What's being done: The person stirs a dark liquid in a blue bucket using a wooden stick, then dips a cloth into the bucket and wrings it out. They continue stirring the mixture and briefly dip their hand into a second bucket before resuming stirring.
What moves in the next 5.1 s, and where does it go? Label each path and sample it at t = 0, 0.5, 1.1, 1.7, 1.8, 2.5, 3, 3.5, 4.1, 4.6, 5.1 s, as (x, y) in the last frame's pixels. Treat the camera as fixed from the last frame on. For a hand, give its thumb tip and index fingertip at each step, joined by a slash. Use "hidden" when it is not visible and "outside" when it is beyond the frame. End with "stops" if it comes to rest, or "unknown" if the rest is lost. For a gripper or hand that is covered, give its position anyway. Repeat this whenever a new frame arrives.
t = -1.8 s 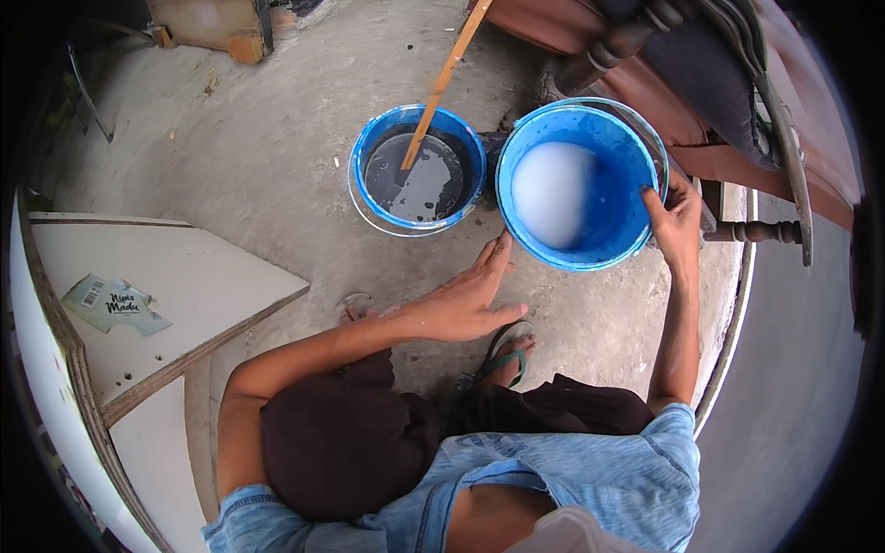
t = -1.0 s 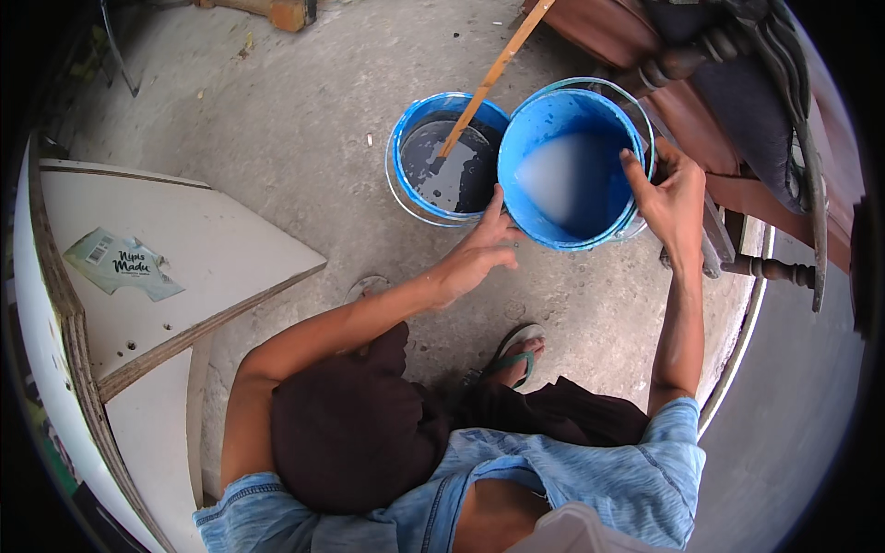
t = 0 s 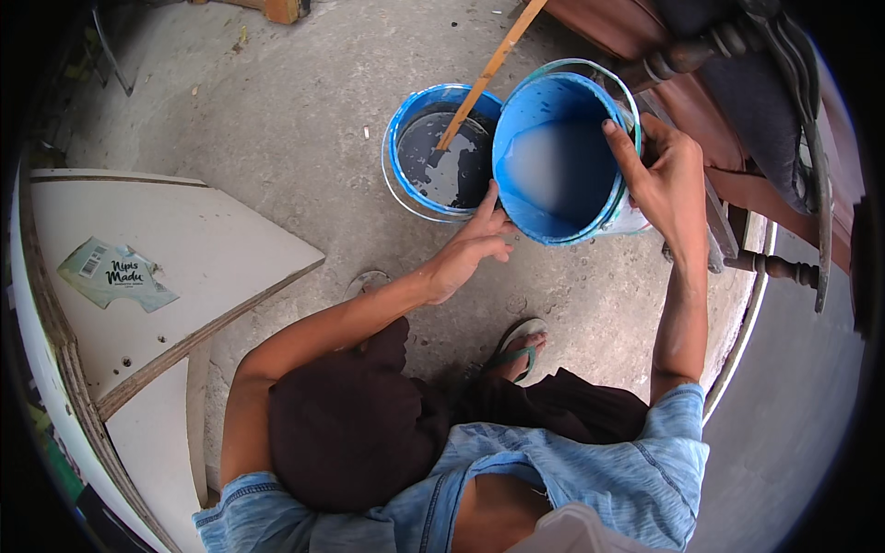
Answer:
blue paint bucket with red and green label: (567, 159) (564, 155) (559, 152) (558, 153) (558, 154) (571, 160) (664, 234) (659, 287) (651, 287) stops
long wooden stirring stick: (489, 69) (489, 69) (489, 69) (489, 69) (489, 69) (489, 69) (489, 69) (489, 69) (489, 69) (529, 58) (646, 93)
left hand: (506, 251)/(497, 181) (506, 246)/(498, 183) (506, 245)/(499, 182) (507, 246)/(499, 182) (506, 247)/(500, 183) (513, 250)/(506, 180) (446, 148)/(453, 112) (397, 118)/(386, 111) (367, 116)/(368, 107) (379, 119)/(380, 113) (379, 118)/(385, 114)
right hand: (608, 124)/(624, 152) (597, 111)/(613, 130) (589, 107)/(612, 127) (586, 109)/(613, 130) (585, 109)/(614, 129) (627, 144)/(636, 141) (729, 262)/(720, 260) (687, 320)/(679, 321) (686, 226)/(684, 232) (482, 84)/(479, 93) (541, 107)/(539, 121)

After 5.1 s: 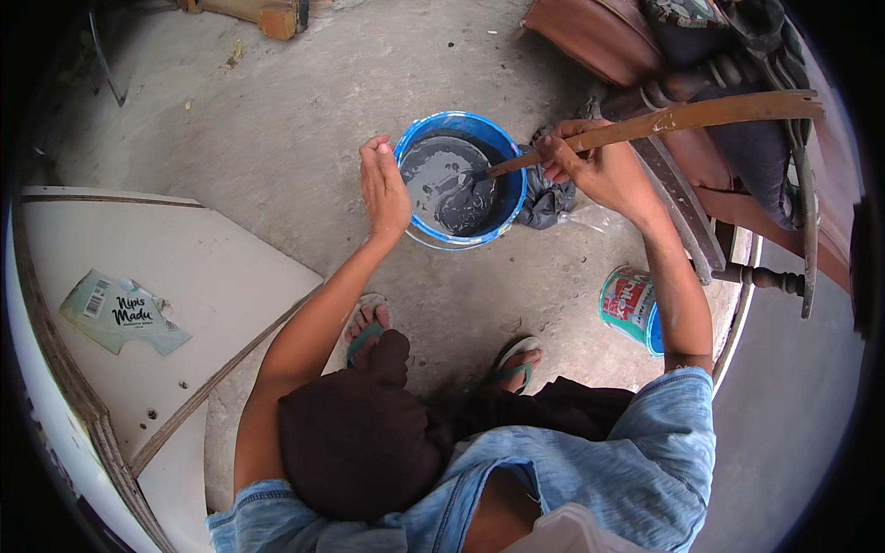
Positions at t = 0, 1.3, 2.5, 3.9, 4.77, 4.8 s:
long wooden stirring stick: (643, 126) (623, 192) (618, 159) (623, 188) (621, 180) (619, 178)
right hand: (542, 140)/(539, 152) (530, 192)/(518, 189) (489, 188)/(485, 189) (521, 172)/(518, 165) (520, 195)/(512, 194) (516, 190)/(509, 188)

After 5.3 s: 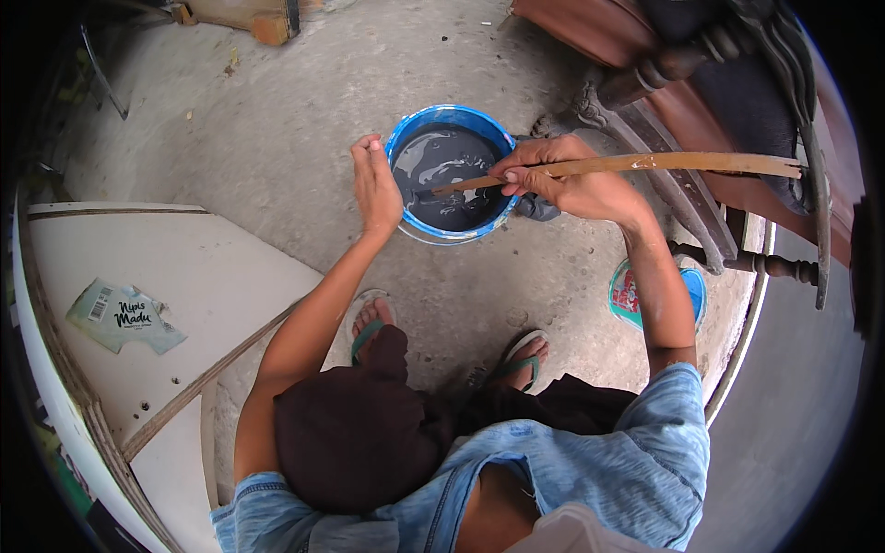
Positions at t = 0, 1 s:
long wooden stirring stick: (613, 163) (610, 188)

